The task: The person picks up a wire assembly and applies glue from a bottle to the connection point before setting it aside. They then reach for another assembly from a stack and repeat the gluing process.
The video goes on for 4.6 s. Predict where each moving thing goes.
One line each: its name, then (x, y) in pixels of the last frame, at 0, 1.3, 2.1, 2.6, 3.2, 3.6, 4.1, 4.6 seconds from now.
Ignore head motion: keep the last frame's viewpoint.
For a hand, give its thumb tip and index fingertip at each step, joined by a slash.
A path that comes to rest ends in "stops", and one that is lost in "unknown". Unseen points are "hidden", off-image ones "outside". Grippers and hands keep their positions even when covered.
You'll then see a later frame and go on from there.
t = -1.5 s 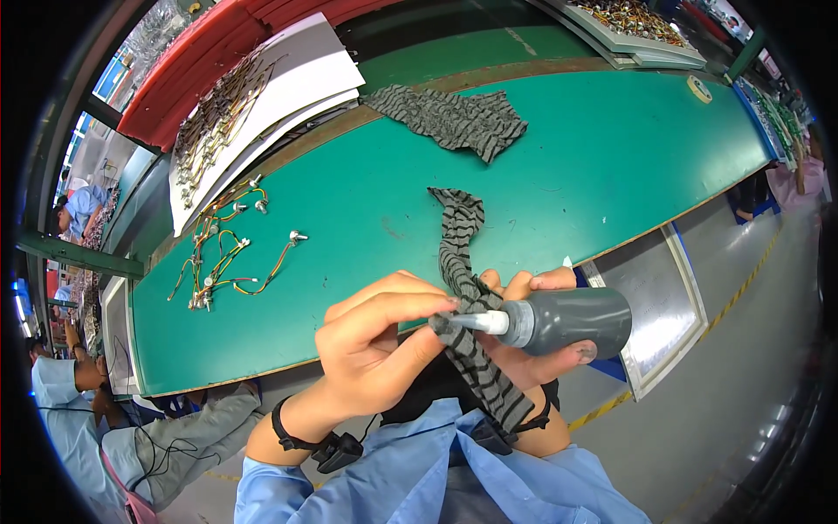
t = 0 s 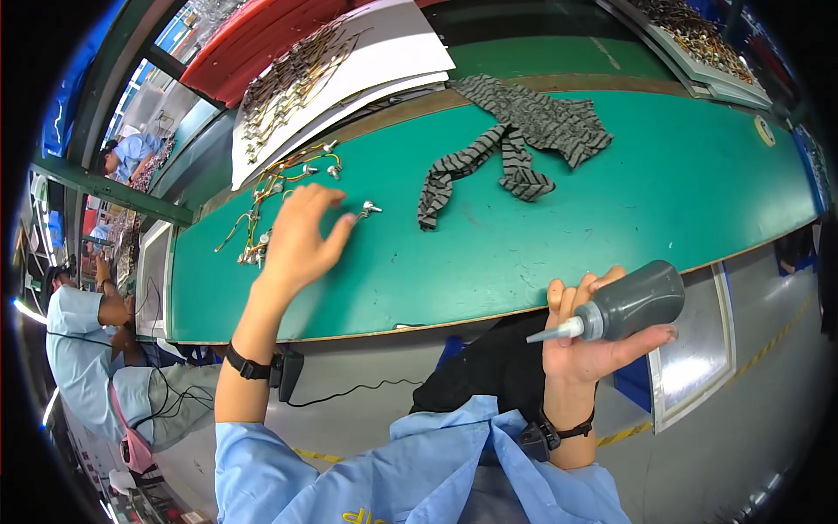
dark gray glue squeeze bottle: (623, 305) (596, 294) (659, 326) (642, 316) (623, 252) (574, 220) (635, 293) (623, 311)
potentiometer with red-yellow wires: (363, 212) (512, 352) (584, 300) (533, 231) (544, 204) (515, 191) (527, 199) (508, 195)
left hand: (342, 212)/(344, 198) (489, 351)/(491, 344) (556, 347)/(557, 315) (526, 295)/(532, 275) (522, 300)/(533, 288) (514, 294)/(525, 274) (509, 281)/(526, 263) (507, 293)/(521, 268)
right hand: (674, 336)/(608, 285) (650, 306)/(580, 257) (690, 349)/(664, 277) (677, 338)/(637, 267) (652, 251)/(591, 214) (578, 216)/(541, 193) (661, 344)/(630, 261) (627, 381)/(629, 272)

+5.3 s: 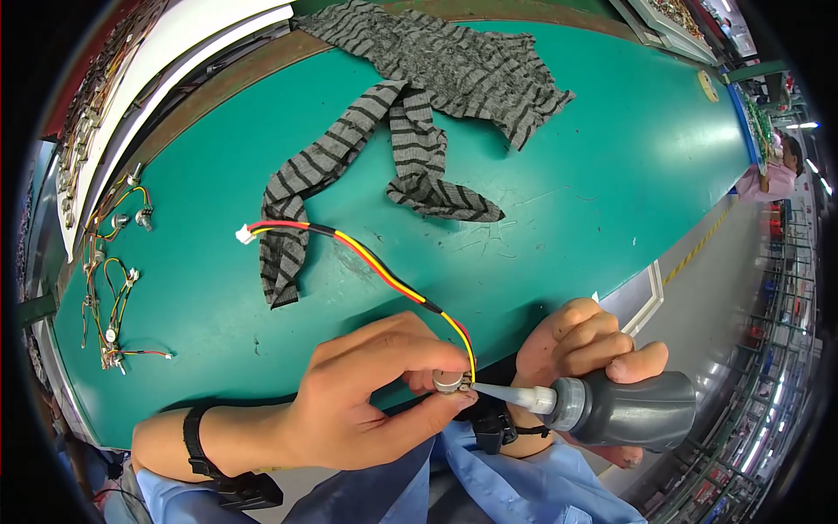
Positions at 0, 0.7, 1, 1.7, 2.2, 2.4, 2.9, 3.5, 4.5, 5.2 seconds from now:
potentiometer with red-yellow wires: (393, 280) (394, 276) (394, 274) (432, 273) (430, 278) (431, 278) (424, 279) (419, 279) (413, 283) (413, 290)
left hand: (453, 401)/(457, 365) (457, 403)/(461, 367) (456, 404)/(461, 369) (448, 403)/(463, 368) (448, 405)/(463, 369) (448, 404)/(461, 369) (444, 402)/(453, 371) (439, 402)/(449, 371) (433, 402)/(448, 369) (428, 403)/(437, 353)

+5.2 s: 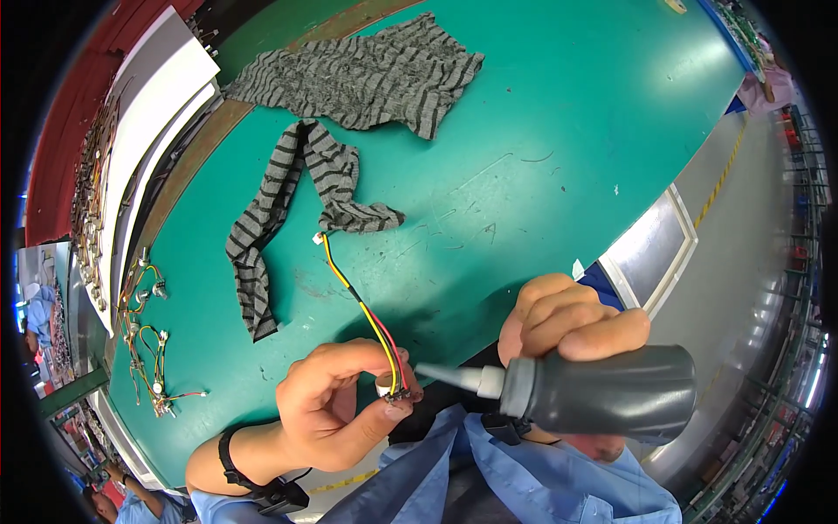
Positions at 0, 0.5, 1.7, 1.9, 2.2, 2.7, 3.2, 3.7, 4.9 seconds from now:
dark gray glue squeeze bottle: (587, 392) (625, 359) (628, 279) (627, 281) (628, 280) (629, 283) (640, 287) (651, 319) (592, 359)
potentiometer with red-yellow wires: (361, 304) (359, 302) (93, 184) (105, 166) (112, 163) (119, 154) hidden hidden hidden
potentiometer with red-yellow wires: (179, 397) (179, 397) (179, 397) (179, 397) (179, 397) (179, 397) (179, 397) (183, 389) (168, 442)
left hand: (399, 404)/(390, 359) (396, 402)/(376, 349) (84, 268)/(85, 246) (82, 234)/(83, 211) (91, 213)/(90, 197) (101, 206)/(98, 196) (107, 325)/(104, 316) (164, 423)/(158, 410) (184, 446)/(179, 437)
right hand: (612, 467)/(581, 339) (639, 465)/(622, 307) (682, 301)/(606, 237) (682, 299)/(606, 236) (679, 299)/(607, 235) (684, 298)/(609, 234) (696, 319)/(614, 231) (708, 322)/(630, 293) (644, 312)/(573, 370)

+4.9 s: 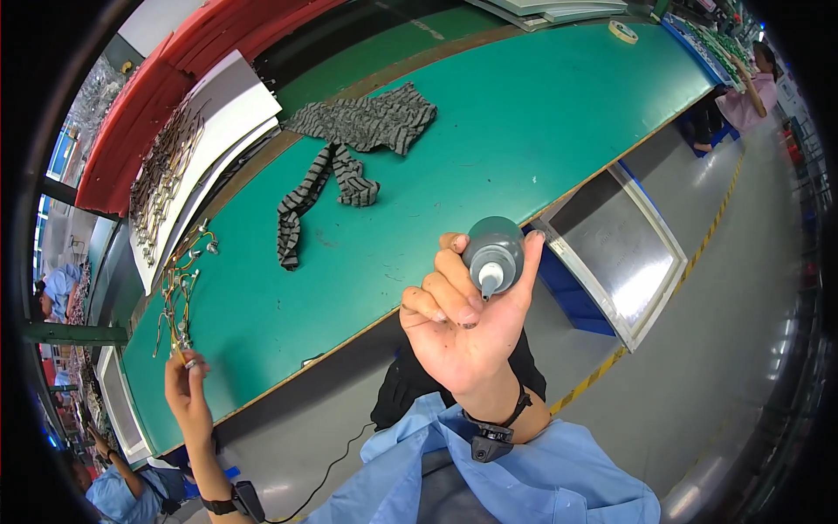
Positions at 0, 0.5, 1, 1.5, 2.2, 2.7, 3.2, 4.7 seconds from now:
dark gray glue squeeze bottle: (494, 255) (486, 253) (474, 239) (512, 268) (499, 275) stops
potentiometer with red-yellow wires: (183, 351) (388, 204) (399, 223) (385, 222) (403, 231) (406, 231) (404, 231) (395, 237)
left hand: (193, 365)/(192, 357) (392, 273)/(394, 250) (406, 283)/(407, 262) (397, 283)/(390, 257) (402, 287)/(393, 270) (402, 288)/(394, 271) (399, 289)/(390, 271) (403, 296)/(395, 272)
right hand: (544, 237)/(464, 241) (553, 273)/(447, 236) (543, 246)/(449, 208) (555, 333)/(500, 234) (532, 332)/(500, 235) (528, 331)/(499, 236) (532, 328)/(500, 237) (536, 322)/(497, 246)

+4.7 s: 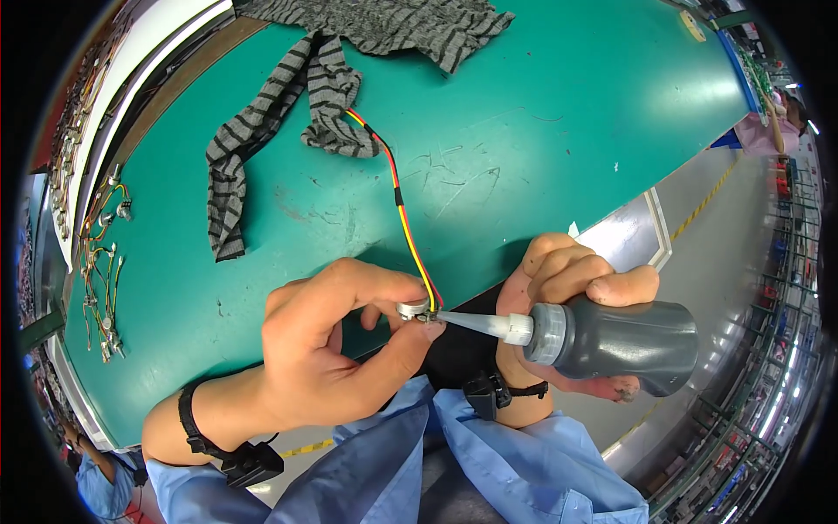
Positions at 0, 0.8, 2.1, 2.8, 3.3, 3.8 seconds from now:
dark gray glue squeeze bottle: (600, 341) (605, 341) (628, 326) (491, 41) (302, 16) outside
potentiometer with red-yellow wires: (399, 204) (385, 210) hidden (139, 158) (191, 121) (181, 120)
left hand: (423, 325)/(418, 296) (406, 335)/(399, 293) unknown
right hand: (630, 416)/(603, 294) (618, 425)/(599, 292) (654, 404)/(622, 277) (417, 11)/(430, 2) (235, 88)/(274, 55) unknown

